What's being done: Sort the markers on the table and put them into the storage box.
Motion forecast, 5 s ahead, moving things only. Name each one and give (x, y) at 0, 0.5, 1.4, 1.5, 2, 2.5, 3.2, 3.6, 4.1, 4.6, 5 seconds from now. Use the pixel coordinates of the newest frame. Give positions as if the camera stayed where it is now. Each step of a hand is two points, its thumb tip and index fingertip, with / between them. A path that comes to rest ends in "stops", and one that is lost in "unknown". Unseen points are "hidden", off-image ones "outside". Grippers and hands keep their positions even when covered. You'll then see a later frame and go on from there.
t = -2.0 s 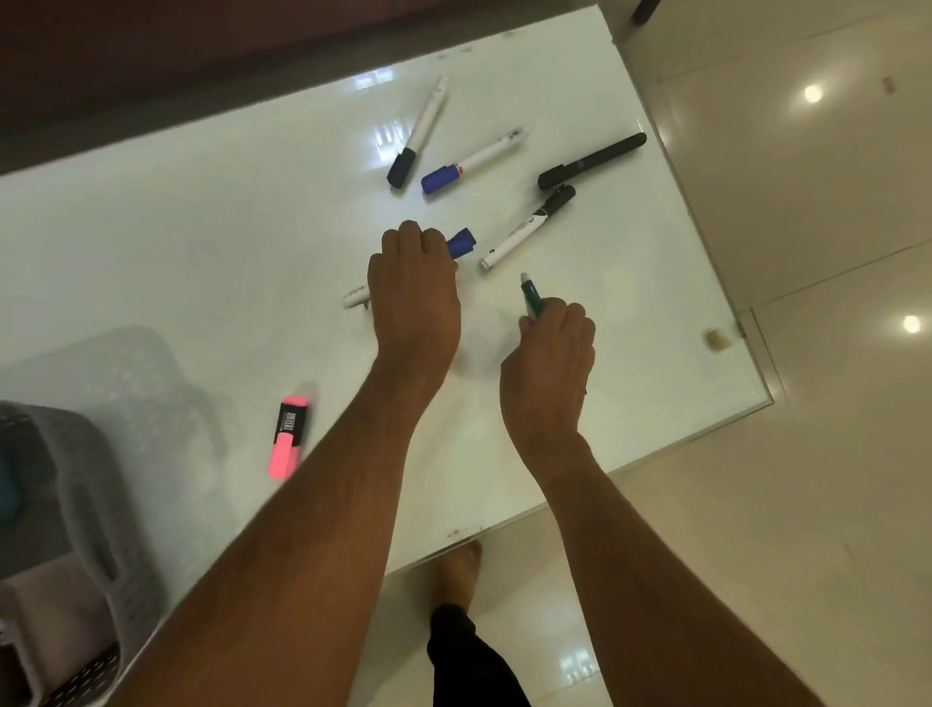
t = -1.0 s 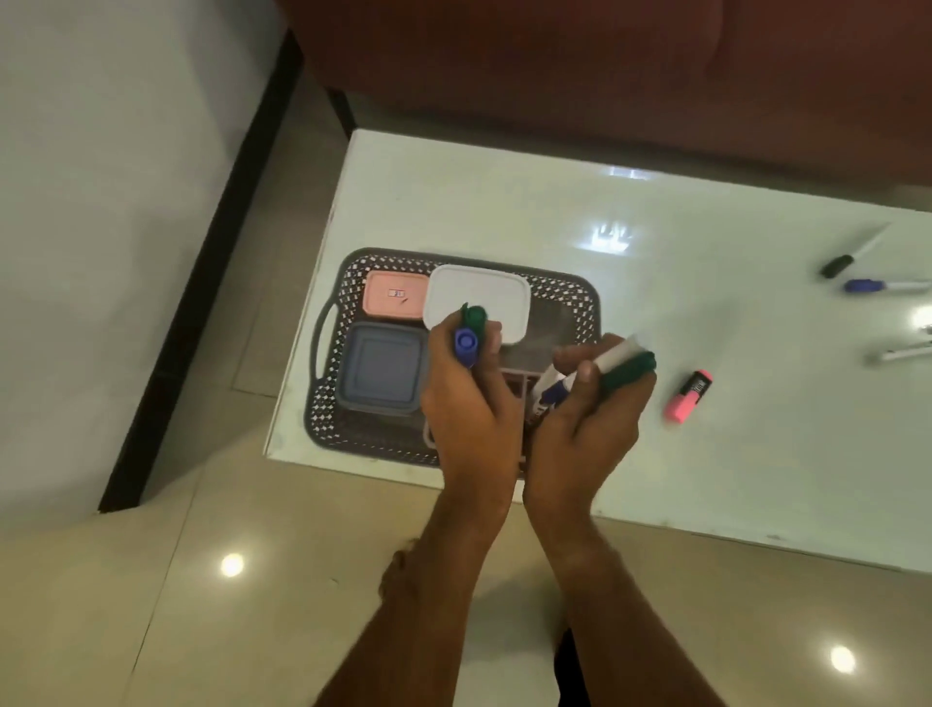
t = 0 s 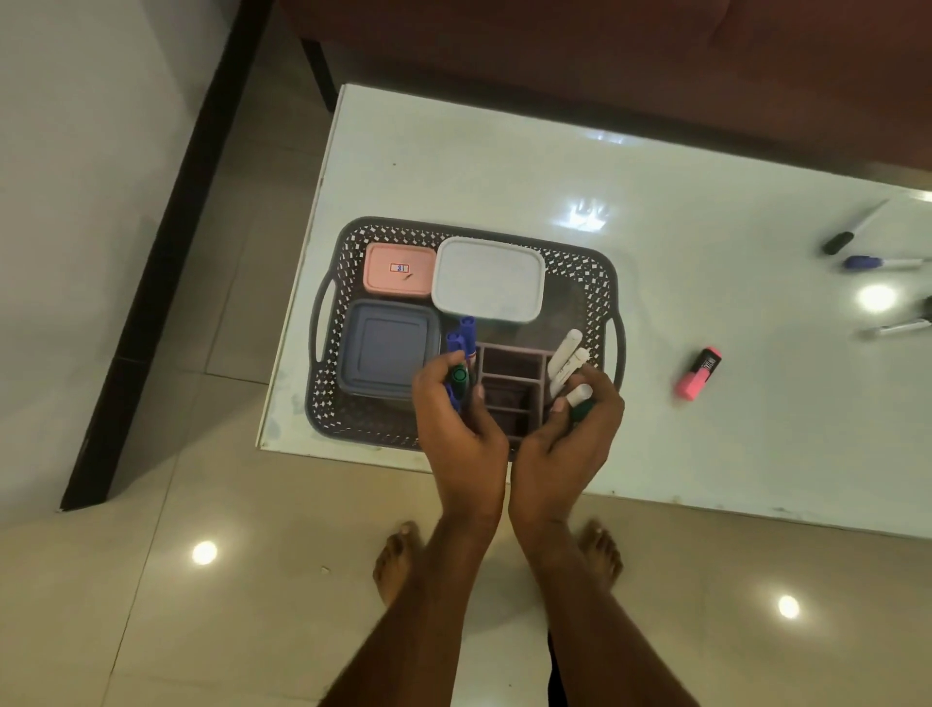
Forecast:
pair of white markers with blue and black caps: (881, 264) (881, 264) (881, 264) (881, 264) (898, 264) (875, 215) (817, 222) (709, 199) (537, 206) (530, 296) (525, 304)
black and white markers: (903, 325) (903, 325) (903, 325) (903, 325) (905, 328) outside outside (850, 250) (708, 271) (564, 368) (526, 392)
left hand: (475, 393)/(450, 357) (515, 368)/(466, 328) outside outside (902, 280)/(912, 258) (858, 241)/(875, 218) (828, 255)/(835, 231) (749, 220)/(749, 204) (564, 242)/(569, 218) (523, 354)/(555, 325) (509, 363)/(544, 337)
right hand: (573, 395)/(583, 374) (588, 379)/(608, 354) outside outside (905, 350)/(914, 328) outside outside (837, 243)/(846, 228) (674, 266)/(687, 246) (530, 387)/(529, 350) (501, 411)/(506, 376)

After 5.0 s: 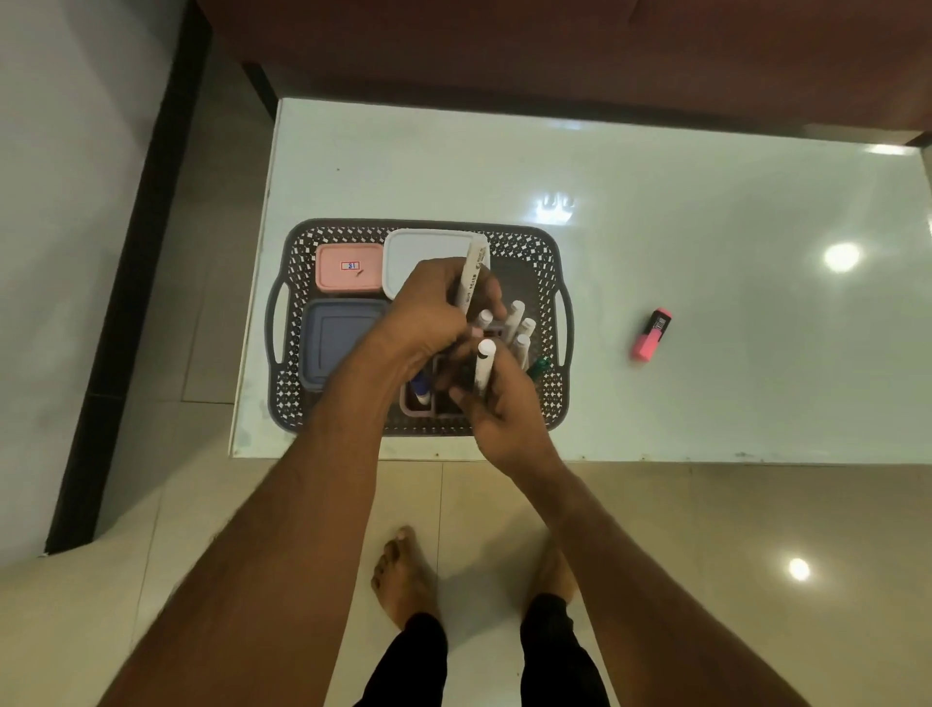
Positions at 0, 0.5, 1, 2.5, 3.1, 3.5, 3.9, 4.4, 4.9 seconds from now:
pair of white markers with blue and black caps: (472, 283) (483, 323) (471, 338) stops
black and white markers: (481, 366) (476, 380) (473, 377) (481, 401) stops
pink and black highlighter: (651, 335) (651, 335) (651, 335) (652, 289) (481, 300) (479, 330) (480, 338) (470, 357) (453, 377)
left hand: (459, 339)/(489, 309) (449, 346)/(477, 317) (483, 323)/(496, 291) (638, 317)/(648, 279) (489, 356)/(473, 333) (471, 378)/(463, 359) (473, 390)/(468, 371) (499, 406)/(489, 389) (500, 400)/(488, 380)
right hand: (458, 386)/(459, 352) (459, 386)/(455, 359) (461, 376)/(462, 343) (650, 302)/(673, 271) (490, 305)/(477, 262) (482, 334)/(468, 306) (481, 339)/(466, 318) (476, 355)/(464, 342) (482, 348)/(464, 329)

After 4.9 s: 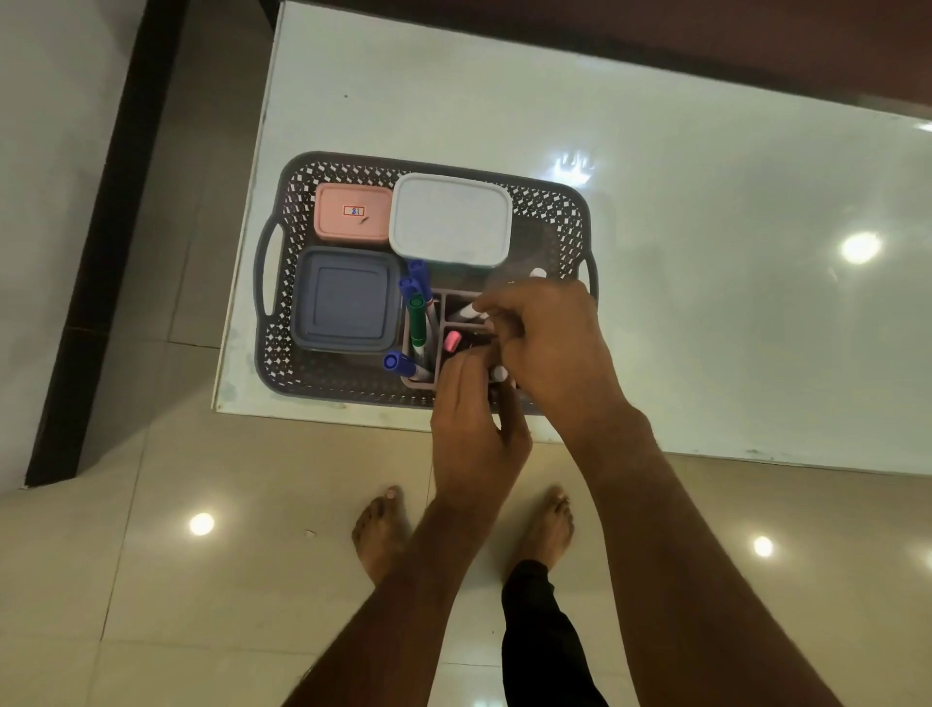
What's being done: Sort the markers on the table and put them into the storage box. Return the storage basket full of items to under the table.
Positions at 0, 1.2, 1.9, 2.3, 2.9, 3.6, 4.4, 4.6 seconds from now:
gray plastic storage basket: (424, 281) (431, 285) (430, 288) (430, 303) (442, 465) (413, 586) (427, 452) (429, 433)
left hand: (511, 379)/(500, 356) (302, 252)/(271, 214) (287, 266)/(301, 233) (281, 280)/(297, 247) (279, 459)/(300, 421) (286, 583)/(303, 545) (345, 448)/(354, 425) (350, 426)/(360, 405)
right hand: (497, 319)/(478, 296) (569, 296)/(570, 255) (577, 294)/(567, 263) (589, 311)/(577, 278) (610, 469)/(597, 431) (540, 599)/(534, 564) (516, 459)/(512, 439) (517, 439)/(512, 420)

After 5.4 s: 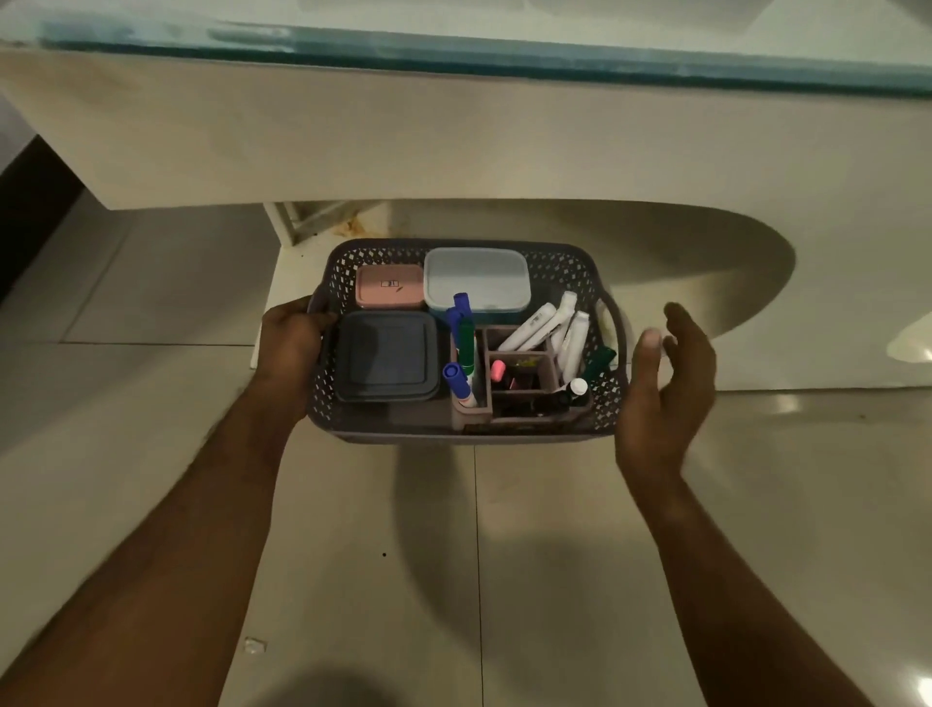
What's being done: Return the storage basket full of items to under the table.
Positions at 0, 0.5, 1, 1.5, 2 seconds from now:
gray plastic storage basket: (466, 340) (468, 334) (459, 297) (458, 255) (456, 244)
left hand: (338, 332)/(354, 312) (345, 311)/(330, 296) (425, 378)/(401, 332) (432, 315)/(402, 278) (437, 302)/(407, 254)
right hand: (653, 332)/(657, 316) (498, 422)/(575, 364) (489, 371)/(564, 315) (483, 315)/(548, 262) (481, 297)/(543, 241)

